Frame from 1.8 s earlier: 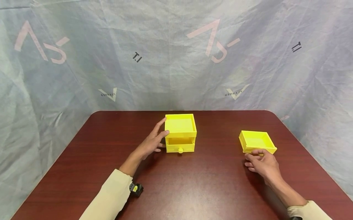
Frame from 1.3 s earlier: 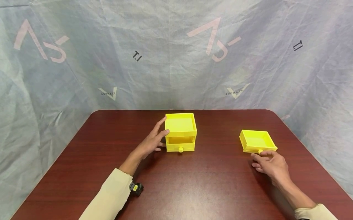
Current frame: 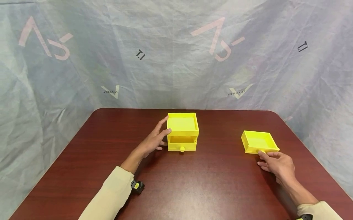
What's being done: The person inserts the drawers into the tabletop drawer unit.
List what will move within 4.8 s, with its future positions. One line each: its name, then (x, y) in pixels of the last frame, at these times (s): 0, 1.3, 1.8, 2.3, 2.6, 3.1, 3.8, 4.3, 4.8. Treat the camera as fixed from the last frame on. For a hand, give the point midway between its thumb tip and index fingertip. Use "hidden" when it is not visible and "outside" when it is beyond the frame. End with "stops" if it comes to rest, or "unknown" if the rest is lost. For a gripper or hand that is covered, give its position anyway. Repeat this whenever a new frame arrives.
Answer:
yellow plastic drawer with knob: (260, 142) (260, 143) (259, 144) (260, 145) (259, 146) (260, 145) (258, 146) (253, 147) (252, 148)
right hand: (263, 154) (263, 153) (262, 153) (263, 153) (262, 153) (261, 153) (259, 155) (254, 155) (253, 155)

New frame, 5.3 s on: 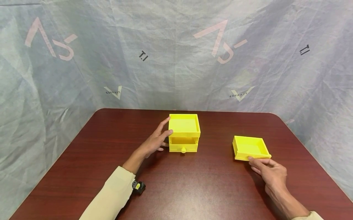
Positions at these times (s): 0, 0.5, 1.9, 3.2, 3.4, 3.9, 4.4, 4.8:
yellow plastic drawer with knob: (251, 149) (248, 148) (242, 149) (235, 150) (234, 150) (229, 149) (224, 150) (222, 150)
right hand: (251, 157) (249, 158) (243, 160) (236, 161) (235, 161) (231, 162) (226, 163) (224, 163)

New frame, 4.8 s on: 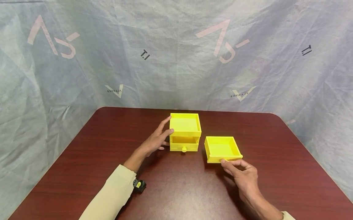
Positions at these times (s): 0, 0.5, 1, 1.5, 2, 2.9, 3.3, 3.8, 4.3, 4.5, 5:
yellow plastic drawer with knob: (223, 150) (219, 149) (216, 149) (213, 149) (210, 149) (206, 149) (203, 149) (199, 149) (196, 149) (195, 149) (193, 150)
right hand: (224, 162) (221, 163) (217, 163) (214, 163) (211, 163) (207, 162) (203, 163) (198, 163) (195, 164) (194, 164) (192, 164)

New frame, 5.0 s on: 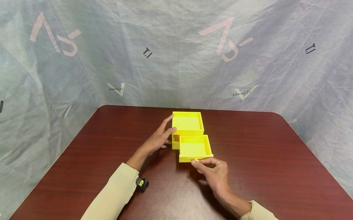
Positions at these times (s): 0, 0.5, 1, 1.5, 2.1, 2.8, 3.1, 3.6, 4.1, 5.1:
yellow plastic drawer with knob: (195, 149) (193, 149) (192, 148) (190, 148) (188, 148) (189, 148) (189, 147) (189, 146) (189, 146) (188, 143)
right hand: (195, 163) (193, 163) (191, 163) (190, 163) (188, 162) (189, 161) (190, 159) (189, 158) (189, 157) (187, 153)

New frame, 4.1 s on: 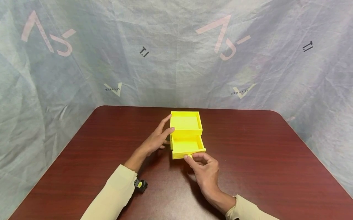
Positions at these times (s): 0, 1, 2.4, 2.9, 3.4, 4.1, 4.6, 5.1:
yellow plastic drawer with knob: (188, 146) (186, 143) (186, 142) (186, 140) (185, 139) stops
right hand: (188, 157) (185, 154) (185, 150) (185, 148) (184, 147) (184, 147) (184, 145) (183, 143)

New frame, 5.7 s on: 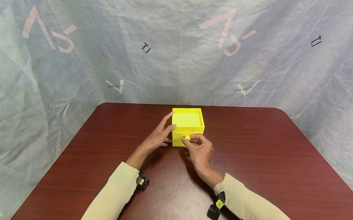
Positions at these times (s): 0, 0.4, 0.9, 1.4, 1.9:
right hand: (186, 139) (186, 138) (186, 139) (191, 139) (209, 136)

